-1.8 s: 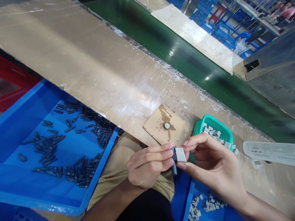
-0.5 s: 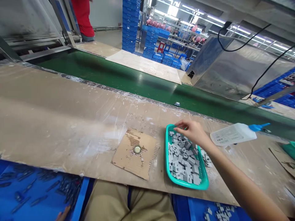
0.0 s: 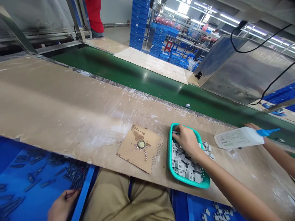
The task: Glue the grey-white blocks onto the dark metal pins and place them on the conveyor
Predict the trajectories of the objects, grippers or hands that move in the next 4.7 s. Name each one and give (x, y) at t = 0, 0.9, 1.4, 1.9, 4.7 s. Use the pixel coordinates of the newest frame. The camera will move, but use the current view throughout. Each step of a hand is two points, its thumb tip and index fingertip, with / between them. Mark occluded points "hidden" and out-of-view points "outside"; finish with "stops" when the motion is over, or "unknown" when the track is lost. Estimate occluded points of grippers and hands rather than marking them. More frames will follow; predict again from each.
grey-white block: hidden (132, 148) (127, 149) (106, 180) (195, 115)
dark metal pin: (69, 196) (88, 192) (117, 180) (145, 175) (193, 115)
left hand: (80, 190)/(77, 194) (90, 192)/(88, 188) (106, 184)/(109, 182) (126, 182)/(125, 183) unknown
right hand: (175, 133)/(174, 131) (145, 147)/(141, 143) (142, 148)/(139, 141) (136, 179)/(139, 161) (175, 137)/(173, 133)

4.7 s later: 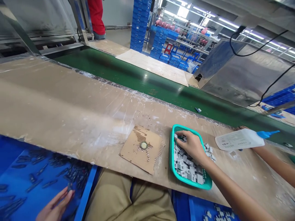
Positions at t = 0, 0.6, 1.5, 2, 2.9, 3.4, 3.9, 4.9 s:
grey-white block: (176, 136) (154, 145) (136, 159) (132, 183) (165, 113) (185, 101) (204, 114) (204, 114)
dark metal pin: hidden (82, 189) (111, 179) (129, 181) (163, 113) (183, 101) (203, 115) (203, 115)
right hand: (177, 138)/(175, 134) (159, 147)/(154, 138) (144, 161)/(136, 154) (144, 184)/(131, 176) (165, 116)/(166, 111) (187, 104)/(186, 104) (181, 135)/(180, 135) (180, 135)/(175, 133)

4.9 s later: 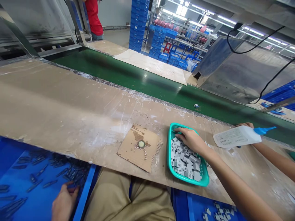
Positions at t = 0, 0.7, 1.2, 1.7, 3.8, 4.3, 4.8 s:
grey-white block: hidden (177, 135) (141, 146) (129, 149) hidden (195, 110) (195, 110)
dark metal pin: hidden hidden (65, 202) (76, 194) hidden (193, 111) (193, 111)
left hand: (77, 183)/(75, 184) (78, 187)/(75, 184) (74, 197)/(69, 198) (74, 193)/(77, 188) unknown
right hand: (178, 134)/(172, 132) (178, 135)/(174, 132) (150, 146)/(145, 135) (143, 148)/(134, 140) (184, 104)/(185, 104) (176, 138)/(173, 136) (176, 135)/(173, 135)

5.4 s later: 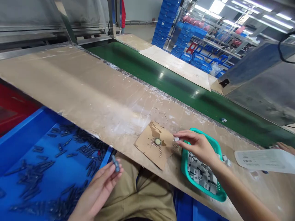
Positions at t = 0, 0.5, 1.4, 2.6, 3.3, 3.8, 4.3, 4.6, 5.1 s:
grey-white block: (177, 139) (151, 141) (138, 161) (202, 103) (223, 112) stops
dark metal pin: (116, 163) (121, 162) (133, 163) (200, 104) (222, 113) stops
grey-white block: hidden hidden hidden hidden hidden (208, 138) (211, 136) (186, 140) (154, 141)
dark metal pin: hidden hidden hidden hidden hidden hidden hidden (91, 163) (104, 171)
left hand: (118, 166)/(117, 161) (133, 165)/(134, 164) (149, 167)/(147, 163) unknown
right hand: (176, 141)/(174, 137) (161, 143)/(157, 134) (160, 168)/(165, 157) (202, 99)/(203, 100) (209, 143)/(209, 142) (206, 141)/(203, 137) (207, 140)/(203, 134) (185, 146)/(183, 139) (158, 145)/(157, 139)

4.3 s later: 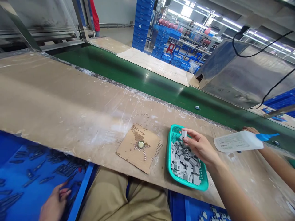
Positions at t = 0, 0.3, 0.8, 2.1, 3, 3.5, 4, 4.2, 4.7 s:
grey-white block: (184, 133) (157, 142) (124, 149) (77, 202) (182, 102) (188, 110) stops
dark metal pin: hidden (65, 187) (71, 196) (70, 201) (181, 103) (187, 112) stops
grey-white block: hidden hidden hidden hidden hidden hidden hidden (174, 138) (138, 147)
dark metal pin: hidden hidden hidden hidden hidden hidden hidden (60, 195) (78, 203)
left hand: (67, 188)/(68, 186) (66, 190)/(67, 185) (89, 196)/(86, 191) (134, 178)/(136, 177) unknown
right hand: (184, 136)/(181, 131) (164, 146)/(163, 139) (140, 150)/(139, 144) (139, 188)/(135, 173) (184, 104)/(185, 102) (185, 135)/(183, 133) (180, 136)/(177, 136) (174, 139)/(173, 138) (144, 148)/(139, 144)

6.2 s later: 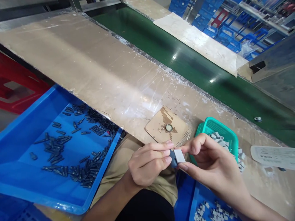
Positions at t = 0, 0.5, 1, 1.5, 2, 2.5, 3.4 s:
grey-white block: (179, 156) (217, 92) (253, 108) stops
dark metal pin: (173, 158) (210, 94) (250, 109) stops
grey-white block: hidden hidden hidden hidden (231, 127) (193, 123) (174, 132)
dark metal pin: hidden hidden hidden hidden hidden (101, 143) (148, 145)
left hand: (168, 157)/(172, 163) (112, 126)/(100, 125) (106, 145)/(106, 137) (109, 143)/(107, 140) unknown
right hand: (178, 165)/(197, 157) (209, 94)/(219, 95) (234, 103)/(235, 101) (225, 134)/(211, 133) (233, 128)/(224, 124) (196, 126)/(196, 123) (175, 137)/(174, 128)

